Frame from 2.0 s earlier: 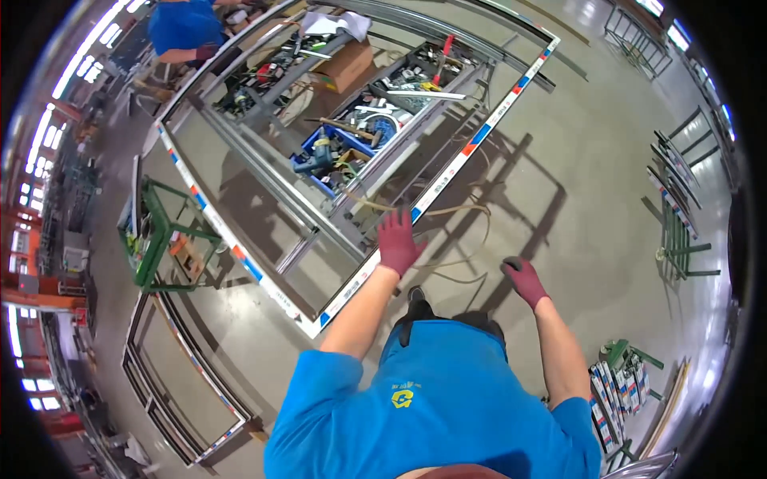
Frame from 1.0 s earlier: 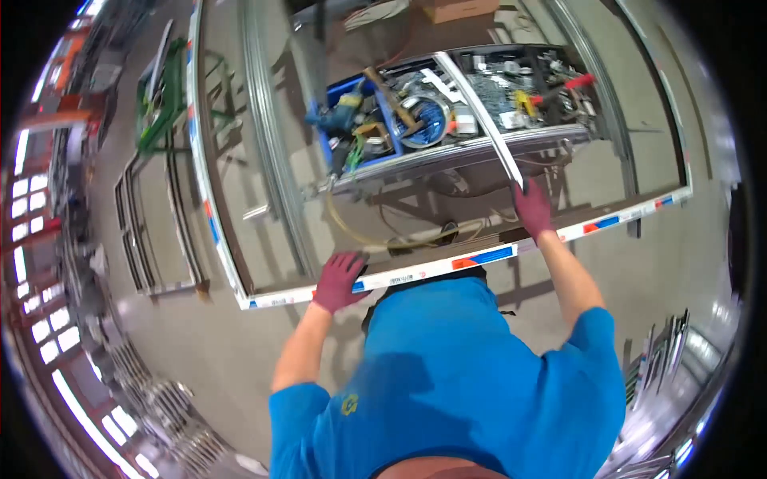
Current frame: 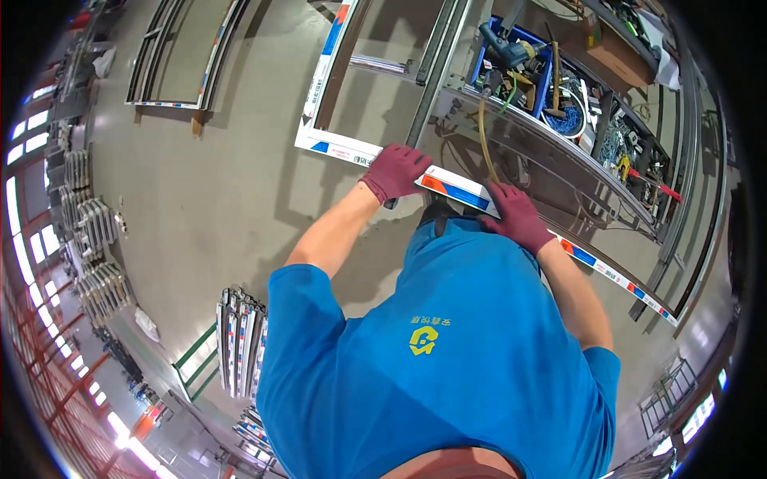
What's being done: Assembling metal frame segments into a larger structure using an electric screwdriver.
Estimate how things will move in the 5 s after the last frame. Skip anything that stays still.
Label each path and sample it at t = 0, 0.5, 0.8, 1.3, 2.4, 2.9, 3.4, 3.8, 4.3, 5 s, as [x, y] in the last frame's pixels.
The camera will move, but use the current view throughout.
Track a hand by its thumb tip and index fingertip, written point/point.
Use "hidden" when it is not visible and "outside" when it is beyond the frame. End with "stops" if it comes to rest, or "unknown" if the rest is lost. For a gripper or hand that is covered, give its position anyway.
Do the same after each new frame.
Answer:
short white profile strip: [401, 166] [445, 171] [452, 176] [445, 173] stops
wooden-handled hammer: [556, 78] [556, 78] [556, 78] [573, 79] [591, 264] [581, 288] [595, 270] [595, 232] [585, 204] [588, 192]
small metal jig block: hidden hidden hidden hidden [509, 179] [526, 190] [524, 210] stops
left hand: [423, 191]/[426, 163] [436, 211]/[445, 175] [460, 232]/[469, 202] [463, 235]/[466, 202] [519, 183]/[511, 156] [531, 188]/[530, 174] [531, 204]/[527, 198] [518, 206]/[515, 196] [519, 212]/[515, 197] [525, 216]/[518, 201]
right hand: [487, 222]/[491, 183] [576, 182]/[581, 170] [563, 120]/[554, 105] [557, 104]/[555, 100] [588, 229]/[578, 237] [581, 254]/[573, 257] [591, 245]/[584, 252] [584, 217]/[578, 203] [577, 208]/[575, 194] [585, 199]/[577, 193]

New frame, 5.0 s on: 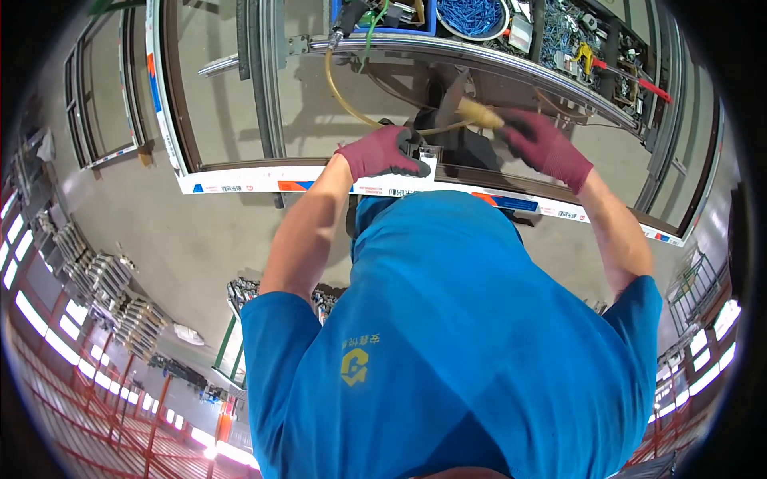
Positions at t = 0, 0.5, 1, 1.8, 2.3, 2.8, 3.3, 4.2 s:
short white profile strip: [300, 174] [300, 174] [300, 174] [300, 174] [300, 174] [300, 174] [300, 174] [320, 183]
wooden-handled hammer: [503, 125] [482, 144] [502, 108] [503, 74] [501, 16] [494, 17] stops
small metal jig block: [427, 163] [427, 164] [425, 163] [483, 52] [488, 22] [488, 22] [488, 22] hidden
blue electric drill with yellow tape: outside outside outside outside outside outside [506, 130] [464, 100]
left hand: [421, 173]/[418, 150] [424, 176]/[423, 150] [421, 178]/[418, 152] [452, 48]/[434, 39] outside outside [342, 157]/[293, 145] [301, 170]/[308, 169]
right hand: [501, 134]/[495, 122] [489, 122]/[488, 104] [488, 114]/[484, 108] [487, 58]/[485, 49] [496, 29]/[502, 7] [452, 74]/[451, 11] [565, 145]/[527, 129] [492, 84]/[466, 73]

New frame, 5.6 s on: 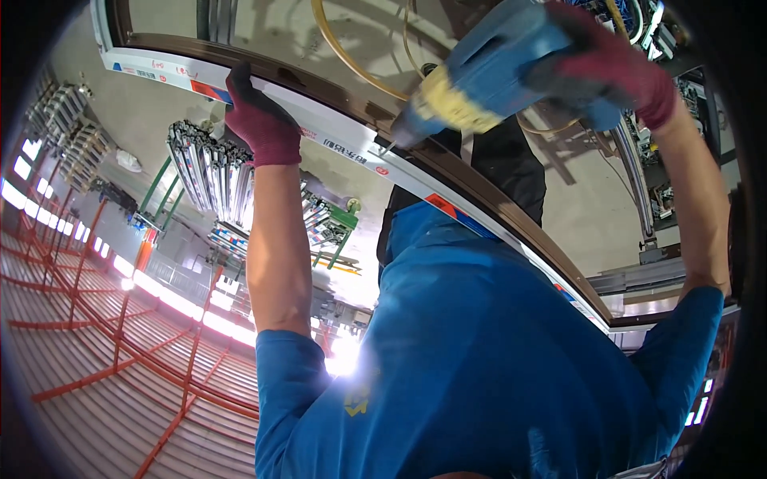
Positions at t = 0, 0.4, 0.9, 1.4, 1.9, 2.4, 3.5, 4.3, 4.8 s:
short white profile strip: [259, 87] [260, 87] [258, 91] [260, 91] [256, 95] [259, 95] [253, 92] [252, 91] [229, 82]
blue electric drill with yellow tape: [485, 74] [472, 76] [473, 67] [486, 36] [476, 34] [467, 31] [472, 42] [484, 31] [605, 5]
right hand: [538, 90]/[514, 52] [536, 84]/[502, 42] [540, 77]/[493, 15] [537, 40]/[510, 19] [515, 38]/[501, 27] [510, 49]/[483, 25] [505, 49]/outside [500, 52]/[472, 14] [636, 41]/[599, 15]

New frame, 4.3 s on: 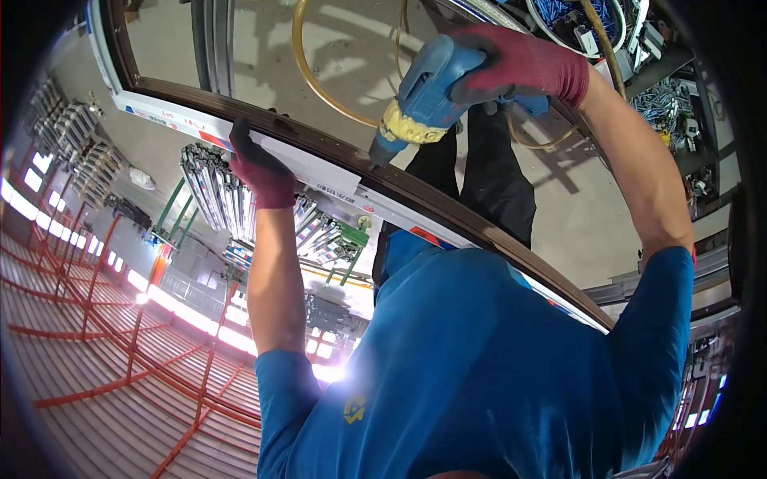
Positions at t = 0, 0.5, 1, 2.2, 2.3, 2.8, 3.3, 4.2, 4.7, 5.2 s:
short white profile strip: [256, 140] [244, 129] [244, 123] hidden hidden hidden hidden hidden hidden hidden
blue electric drill with yellow tape: [429, 98] [548, 37] outside hidden hidden hidden hidden hidden hidden hidden
left hand: [239, 127]/[252, 115] [248, 126]/[262, 118] [251, 120]/[259, 118] [371, 155]/[368, 134] [396, 180]/[398, 166] [462, 312]/[467, 307] [538, 239]/[540, 233] [550, 315]/[551, 309] [559, 321]/[557, 318] [550, 337]/[553, 334]
right hand: [459, 100]/[440, 59] [601, 58]/[566, 34] unknown

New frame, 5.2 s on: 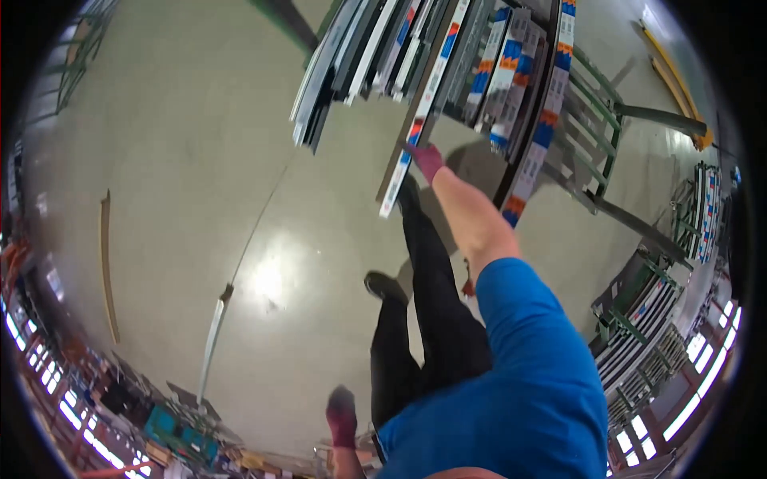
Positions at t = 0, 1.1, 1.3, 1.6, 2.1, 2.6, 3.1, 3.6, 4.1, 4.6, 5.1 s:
long brown metal profile with printed white film: [431, 84] [602, 53] [675, 207] hidden [622, 471] [524, 478] outside outside outside outside outside
left hand: [347, 395]/[341, 388] [461, 301]/[433, 256] [608, 431]/[606, 373] unknown
right hand: [400, 145]/[423, 142] [509, 143]/[500, 142] [700, 186]/[688, 168] unknown

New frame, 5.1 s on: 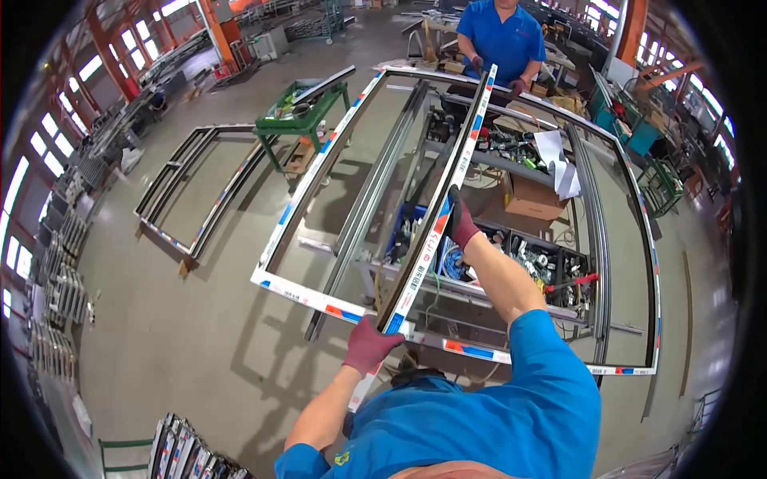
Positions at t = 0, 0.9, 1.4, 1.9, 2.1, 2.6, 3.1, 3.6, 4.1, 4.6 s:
long brown metal profile with printed white film: [446, 204] [445, 189] [416, 186] [426, 179] [440, 199] [427, 238] [430, 240] [438, 247] [442, 245] [448, 250]
left hand: [401, 339]/[377, 325] [400, 329]/[395, 340] [365, 334]/[367, 329] [404, 307]/[394, 286] [418, 313]/[404, 298] [420, 297]/[413, 296] [417, 299]/[412, 294] [433, 301]/[421, 295] [439, 289]/[432, 286] [444, 292]/[435, 287]
right hand: [450, 187]/[435, 196] [441, 244]/[434, 245] [420, 225]/[413, 229] [433, 232]/[427, 233] [426, 289]/[421, 287] [407, 330]/[403, 330] [456, 377]/[470, 367] [405, 343]/[408, 331] [450, 310]/[449, 309] [426, 356]/[433, 355]

